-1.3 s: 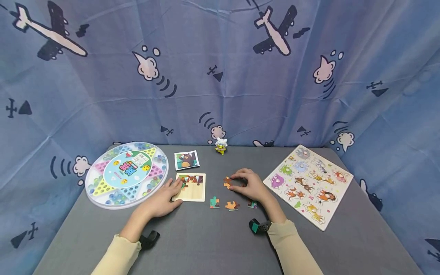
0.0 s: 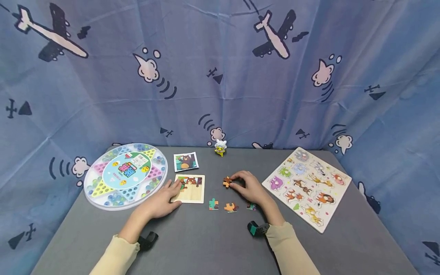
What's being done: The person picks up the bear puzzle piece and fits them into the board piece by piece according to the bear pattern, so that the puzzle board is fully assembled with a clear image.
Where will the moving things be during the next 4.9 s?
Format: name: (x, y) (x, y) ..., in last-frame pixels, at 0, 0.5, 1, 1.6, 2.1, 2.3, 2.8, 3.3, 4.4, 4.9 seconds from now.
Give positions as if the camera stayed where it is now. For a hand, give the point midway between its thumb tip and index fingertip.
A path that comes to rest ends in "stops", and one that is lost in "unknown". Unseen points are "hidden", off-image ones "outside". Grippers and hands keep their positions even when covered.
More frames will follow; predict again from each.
brown and orange puzzle piece: (227, 182) (223, 175) (207, 173) (191, 183) stops
right hand: (237, 182) (233, 175) (218, 174) (202, 181) (202, 186) (201, 187) (200, 186) (199, 187) (199, 187) (200, 183)

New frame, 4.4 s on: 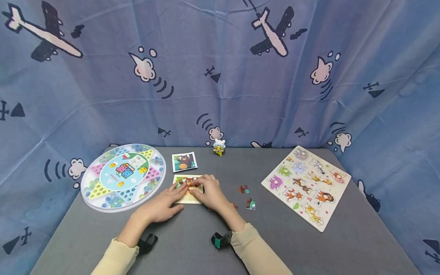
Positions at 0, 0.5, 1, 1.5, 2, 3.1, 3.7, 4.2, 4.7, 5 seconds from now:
right hand: (198, 187) (199, 183) (220, 172) (250, 173) (253, 185) (254, 188) (253, 189) (253, 189) (253, 187) (253, 183)

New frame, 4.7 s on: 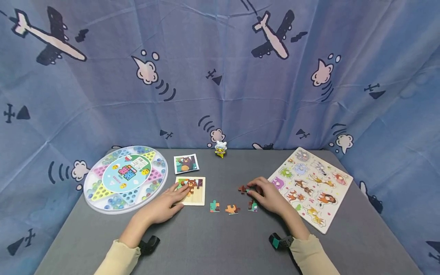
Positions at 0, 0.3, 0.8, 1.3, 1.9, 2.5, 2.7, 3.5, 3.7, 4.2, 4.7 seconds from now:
dark brown and green puzzle piece: (243, 189) (243, 185) (227, 174) (205, 178) (200, 186) (199, 187) stops
right hand: (254, 188) (254, 184) (239, 175) (217, 179) (210, 186) (208, 189) stops

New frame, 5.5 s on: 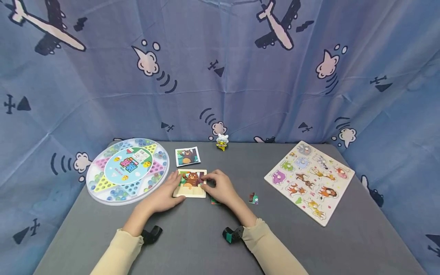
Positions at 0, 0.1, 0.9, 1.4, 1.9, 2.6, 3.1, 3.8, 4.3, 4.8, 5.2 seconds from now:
teal and orange puzzle piece: (214, 202) (214, 202) (214, 202) (214, 202) (216, 199) (216, 199) (215, 199) (216, 197) (217, 195) (220, 189) (219, 185)
right hand: (209, 182) (209, 182) (231, 182) (228, 196) (225, 201) (225, 200) (224, 199) (225, 198) (225, 195) (229, 190) (228, 186)

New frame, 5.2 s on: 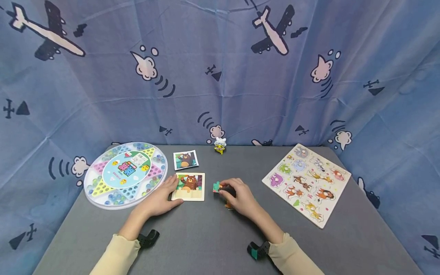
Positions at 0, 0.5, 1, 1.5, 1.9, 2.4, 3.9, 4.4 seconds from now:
teal and orange puzzle piece: (217, 187) (209, 181) (198, 179) (187, 181) (181, 186) (179, 189) stops
right hand: (226, 188) (218, 182) (207, 180) (196, 182) (190, 188) (189, 191) stops

